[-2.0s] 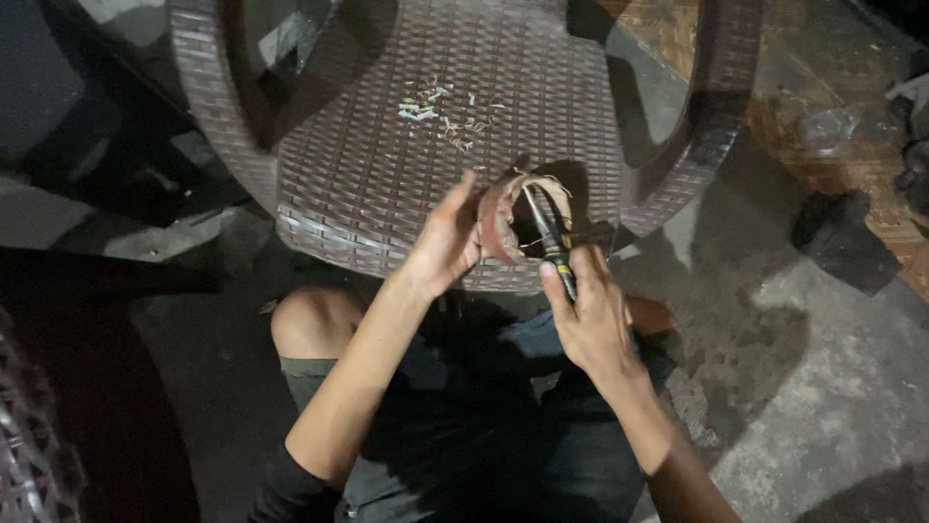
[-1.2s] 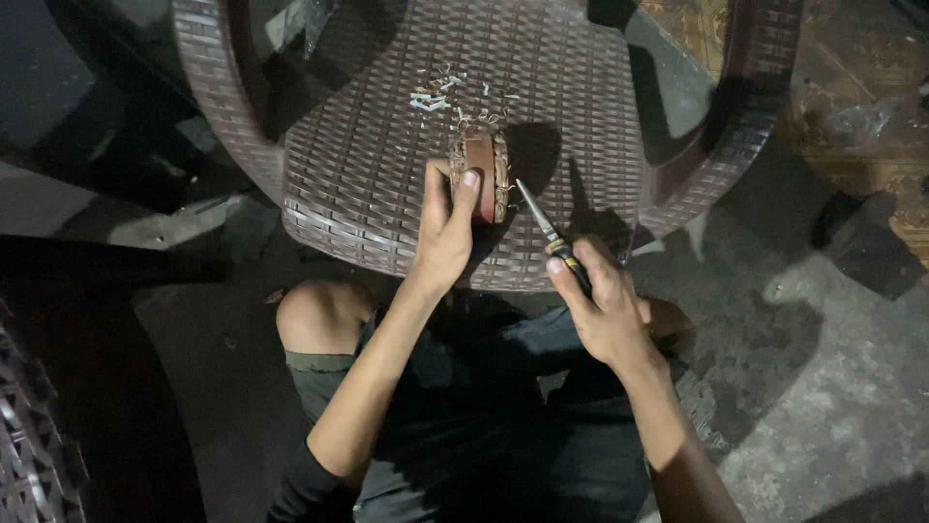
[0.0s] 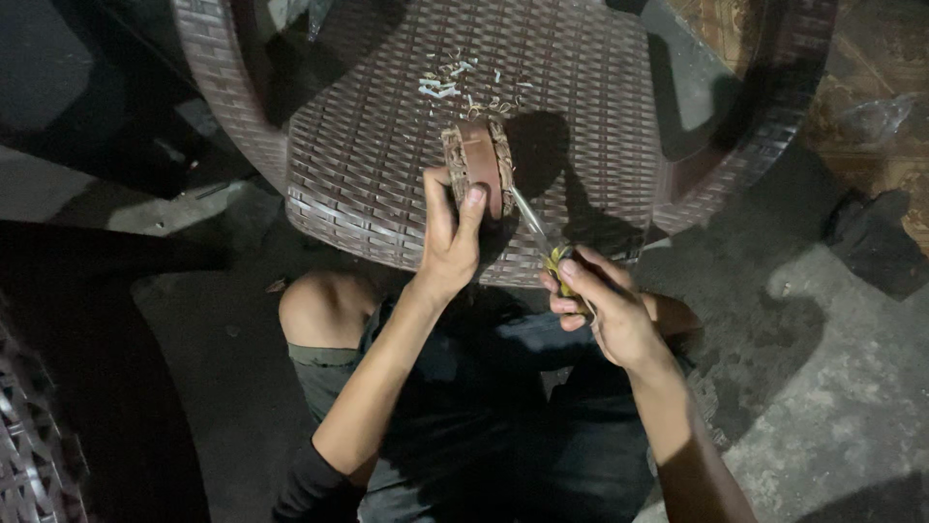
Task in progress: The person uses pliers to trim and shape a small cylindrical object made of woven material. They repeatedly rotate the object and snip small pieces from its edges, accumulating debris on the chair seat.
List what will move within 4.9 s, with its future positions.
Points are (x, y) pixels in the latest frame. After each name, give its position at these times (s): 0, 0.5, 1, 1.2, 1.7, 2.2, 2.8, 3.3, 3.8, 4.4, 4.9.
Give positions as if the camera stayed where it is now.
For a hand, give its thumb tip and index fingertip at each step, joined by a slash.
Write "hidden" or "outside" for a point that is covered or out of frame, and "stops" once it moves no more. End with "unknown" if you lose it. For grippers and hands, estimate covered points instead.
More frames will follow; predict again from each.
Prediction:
brown cylindrical ring with wire windings: (479, 167) (490, 191) (521, 205) (520, 200) (523, 175) (510, 163) (507, 162) (495, 156) (509, 158) (569, 163) (551, 179)
black and yellow needle-nose pliers: (553, 253) (586, 272) (624, 289) (624, 285) (613, 265) (585, 254) (571, 261) (608, 238) (596, 170) (633, 173) (626, 165)
left hand: (476, 191)/(469, 186) (513, 239)/(477, 209) (555, 264)/(508, 227) (551, 259)/(508, 223) (546, 229)/(507, 193) (529, 208)/(502, 177) (522, 209)/(498, 181) (521, 204)/(499, 170) (511, 224)/(528, 198) (537, 215)/(450, 119) (490, 185)/(533, 151)
right hand: (568, 264)/(558, 272) (589, 292)/(592, 290) (615, 315)/(620, 309) (613, 314)/(624, 304) (602, 290)/(613, 283) (577, 274)/(596, 269) (575, 286)/(579, 283) (591, 261)/(591, 264) (542, 204)/(563, 182) (581, 204)/(602, 173) (573, 205)/(599, 169)

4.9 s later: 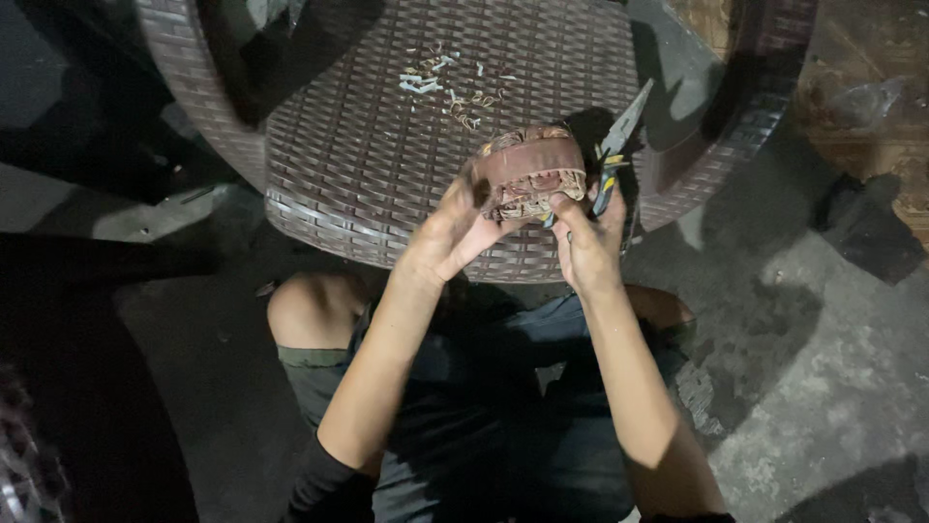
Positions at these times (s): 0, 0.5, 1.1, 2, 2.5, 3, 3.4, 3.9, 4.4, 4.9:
brown cylindrical ring with wire windings: (531, 173) (515, 180) (503, 167) (517, 162) (528, 175) (524, 174) (515, 159) stops
black and yellow needle-nose pliers: (607, 157) (589, 159) (584, 239) (563, 253) (565, 248) (552, 253) (535, 247) (541, 252) stops
left hand: (468, 181)/(512, 145) (458, 158)/(527, 153) (453, 154)/(511, 140) (469, 153)/(507, 135) (507, 171)/(483, 141) (504, 161)/(528, 157) (484, 151)/(509, 137) (461, 146)/(516, 136) (478, 146)/(517, 139) (473, 147)/(511, 135)
right hand: (555, 199)/(580, 162) (536, 199)/(570, 150) (581, 256)/(563, 237) (564, 271)/(557, 275) (560, 254)/(559, 276) (545, 251)/(542, 269) (532, 252)/(523, 268) (559, 241)/(530, 257) stops

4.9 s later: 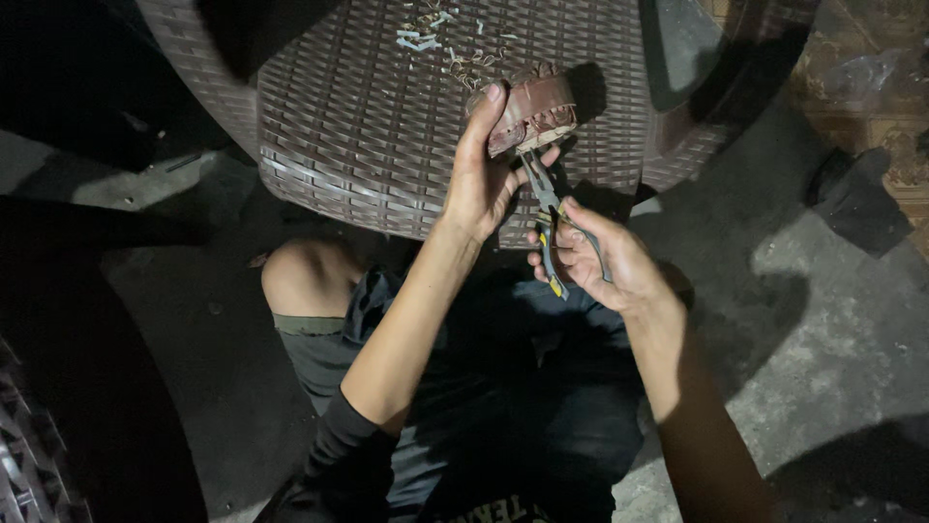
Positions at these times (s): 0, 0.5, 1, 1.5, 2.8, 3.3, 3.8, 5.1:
brown cylindrical ring with wire windings: (527, 113) (524, 113) (522, 112) (527, 118) (525, 120) (522, 122) (521, 122) (517, 94)
black and yellow needle-nose pliers: (552, 212) (550, 212) (554, 214) (572, 209) (554, 205) (540, 209) stops
left hand: (489, 96)/(525, 89) (486, 95)/(519, 88) (473, 100)/(533, 96) (484, 99)/(532, 94) (490, 100)/(524, 96) (489, 102)/(519, 98) (490, 104)/(519, 98) (466, 85)/(517, 78)
right hand: (574, 200)/(539, 223) (574, 202)/(536, 221) (571, 224)/(544, 235) (572, 213)/(570, 245) (563, 188)/(547, 222) (553, 192)/(534, 225) (555, 191)/(526, 219) (553, 190)/(530, 215)

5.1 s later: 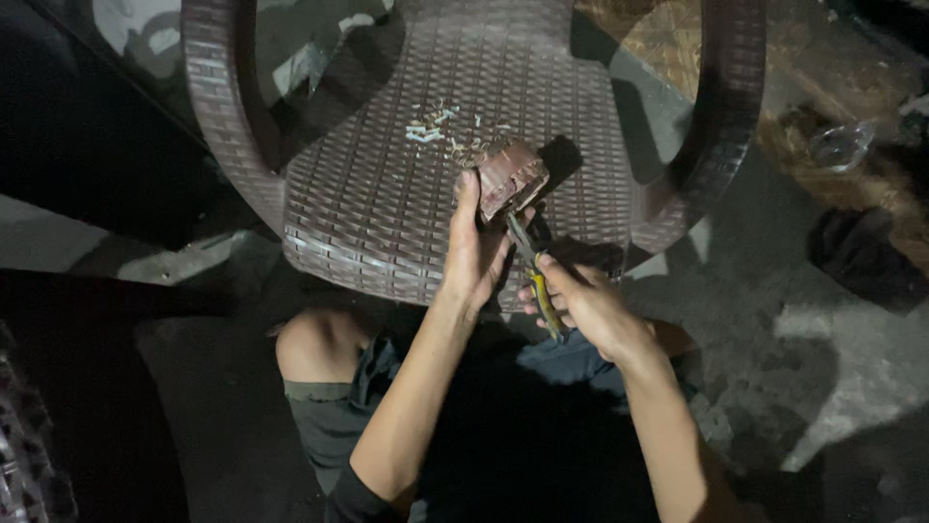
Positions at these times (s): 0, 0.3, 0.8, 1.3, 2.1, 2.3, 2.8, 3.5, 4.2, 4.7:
brown cylindrical ring with wire windings: (508, 179) (511, 173) (508, 190) (516, 202) (523, 211) (514, 200) (491, 177) (508, 180) (518, 198) (512, 196)
black and yellow needle-nose pliers: (536, 270) (536, 265) (541, 274) (574, 248) (570, 244) (554, 265) (553, 275) (539, 275) (530, 278) (529, 272)
left hand: (462, 175)/(508, 165) (471, 173)/(508, 159) (472, 184)/(509, 168) (484, 198)/(515, 182) (499, 198)/(524, 190) (469, 188)/(512, 177) (433, 173)/(490, 153) (473, 190)/(502, 166) (484, 195)/(529, 179) (468, 184)/(507, 176)
right hand: (547, 258)/(529, 280) (546, 257)/(529, 283) (558, 272)/(536, 290) (579, 274)/(599, 249) (560, 274)/(583, 253) (546, 276)/(565, 275) (573, 271)/(548, 287) (555, 265)/(533, 285) (544, 266)/(512, 301) (536, 255)/(538, 292)

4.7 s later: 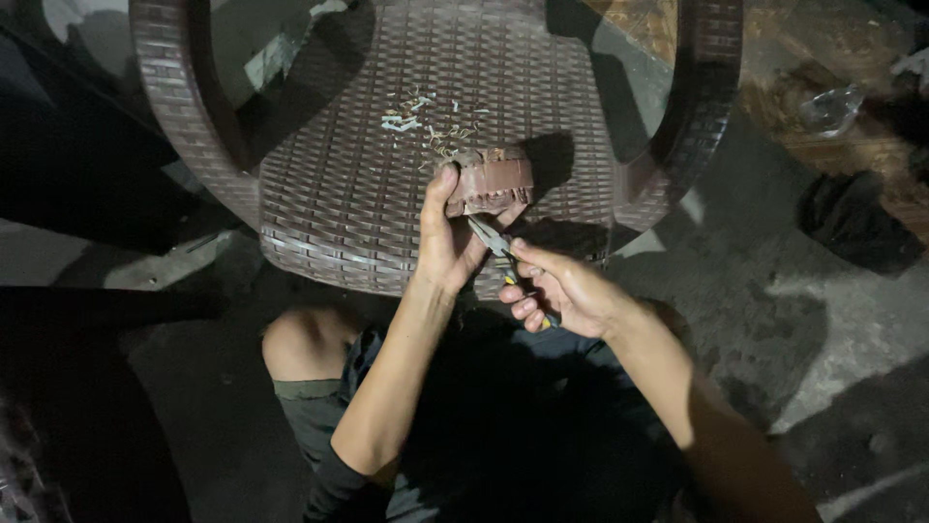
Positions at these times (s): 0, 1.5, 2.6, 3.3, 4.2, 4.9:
brown cylindrical ring with wire windings: (489, 180) (484, 174) (474, 159) (480, 164) (469, 154) (474, 166)
black and yellow needle-nose pliers: (511, 259) (498, 271) (486, 263) (487, 261) (480, 249) (478, 256)
left hand: (442, 171)/(484, 160) (430, 164)/(487, 146) (428, 156)/(469, 136) (449, 156)/(483, 143) (430, 150)/(479, 137) (421, 159)/(477, 146)
right hand: (516, 240)/(521, 278) (521, 268)/(489, 282) (495, 257)/(475, 268) (489, 248)/(477, 273) (467, 248)/(476, 269) (495, 243)/(474, 257)

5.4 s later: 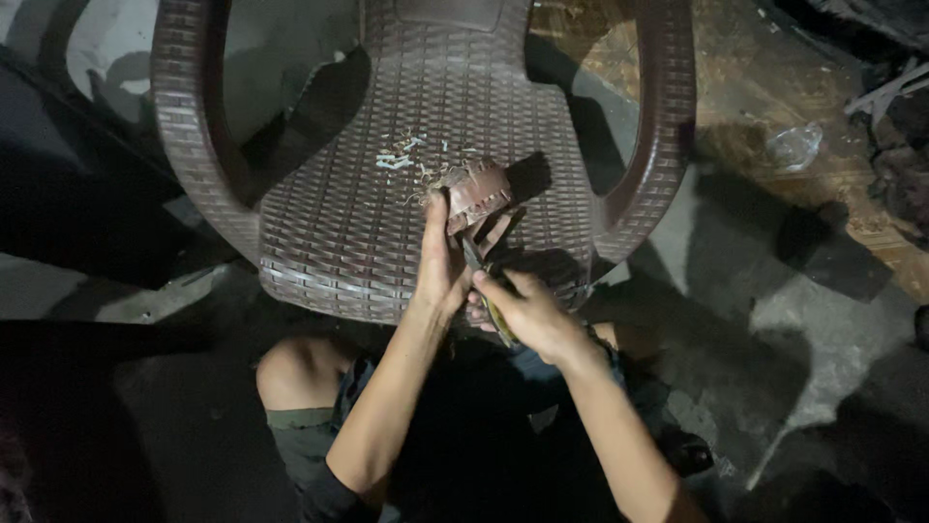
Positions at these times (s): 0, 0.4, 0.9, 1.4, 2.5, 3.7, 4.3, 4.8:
brown cylindrical ring with wire windings: (472, 195) (492, 206) (481, 202) (472, 202) (469, 202) (454, 200) (445, 197) (464, 207)
black and yellow needle-nose pliers: (483, 280) (506, 290) (483, 272) (471, 289) (475, 285) (473, 287) (476, 274) (470, 294)
left hand: (428, 194)/(479, 181) (469, 213)/(474, 186) (459, 205)/(486, 184) (432, 199)/(478, 179) (435, 211)/(470, 182) (412, 205)/(441, 187) (404, 204)/(443, 179) (421, 209)/(461, 180)
right hand: (481, 277)/(475, 292) (511, 281)/(498, 296) (479, 277)/(481, 313) (484, 271)/(464, 298) (457, 289)/(464, 317) (498, 250)/(483, 278) (485, 306)/(509, 275) (461, 323)/(485, 295)

